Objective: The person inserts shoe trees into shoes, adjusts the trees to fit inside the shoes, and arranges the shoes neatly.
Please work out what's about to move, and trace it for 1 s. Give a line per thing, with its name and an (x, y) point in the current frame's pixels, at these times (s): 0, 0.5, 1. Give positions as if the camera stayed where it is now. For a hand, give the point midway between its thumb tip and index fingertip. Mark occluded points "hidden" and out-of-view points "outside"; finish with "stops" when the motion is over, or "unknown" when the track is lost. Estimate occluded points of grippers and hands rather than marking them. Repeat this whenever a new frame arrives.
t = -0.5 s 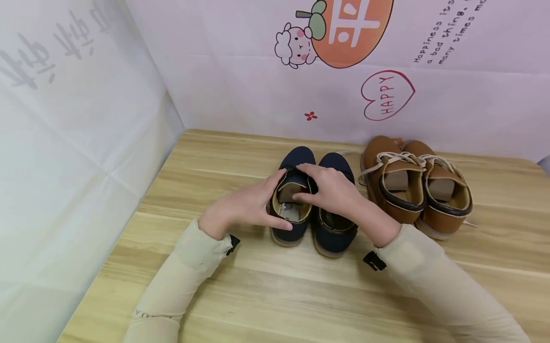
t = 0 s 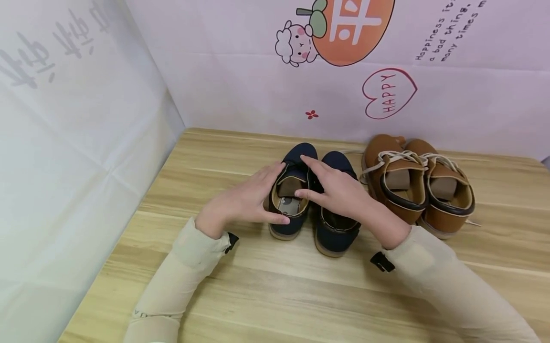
left hand: (293, 190) (311, 190) (332, 203)
right hand: (305, 175) (348, 164) (415, 166)

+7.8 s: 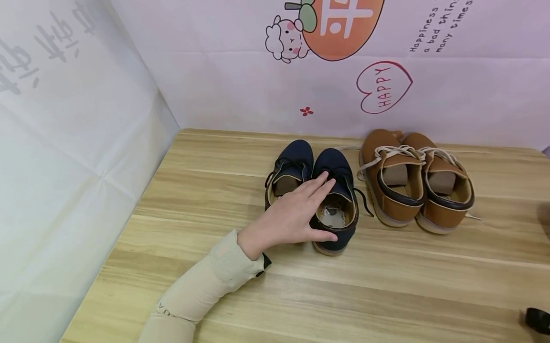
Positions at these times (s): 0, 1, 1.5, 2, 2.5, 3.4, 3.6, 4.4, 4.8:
taupe foam shoe tree: hidden hidden hidden (518, 180) (492, 179) (435, 192) (423, 196) (389, 218) (380, 226)

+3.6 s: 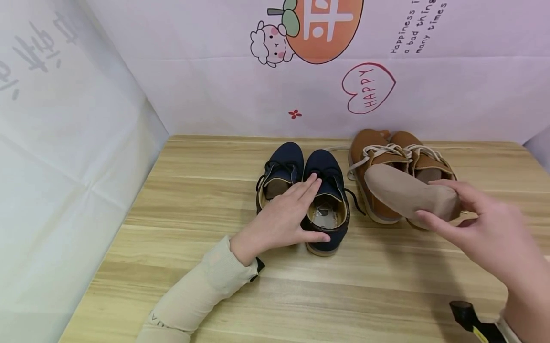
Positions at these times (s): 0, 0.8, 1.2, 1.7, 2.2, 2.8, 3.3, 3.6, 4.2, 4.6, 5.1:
taupe foam shoe tree: (411, 193) (378, 217) (370, 225) (358, 228) (350, 222) (340, 215) (334, 217) (331, 216) stops
right hand: (430, 200) (397, 224) (388, 234) (373, 231) (361, 224) (351, 218) (346, 222) (341, 219) (335, 202) (333, 203) (329, 202)

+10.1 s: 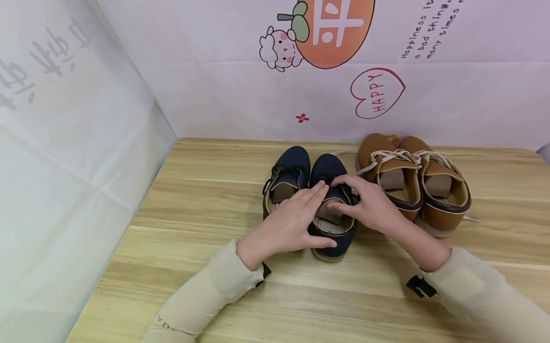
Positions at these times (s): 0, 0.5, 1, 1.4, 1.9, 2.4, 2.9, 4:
navy blue shoe (left of pair): (287, 183) (287, 183) (287, 183) (287, 183) (287, 183) (289, 197) (289, 194) (292, 179)
navy blue shoe (right of pair): hidden hidden (331, 207) (332, 207) (333, 208) (333, 208) (328, 202) (329, 183)
taupe foam shoe tree: (329, 211) (329, 210) (328, 207) (329, 207) (332, 206) (331, 207) (327, 200) (329, 179)
right hand: (335, 195) (336, 194) (337, 192) (339, 194) (361, 217) (348, 218) (342, 211) (343, 186)

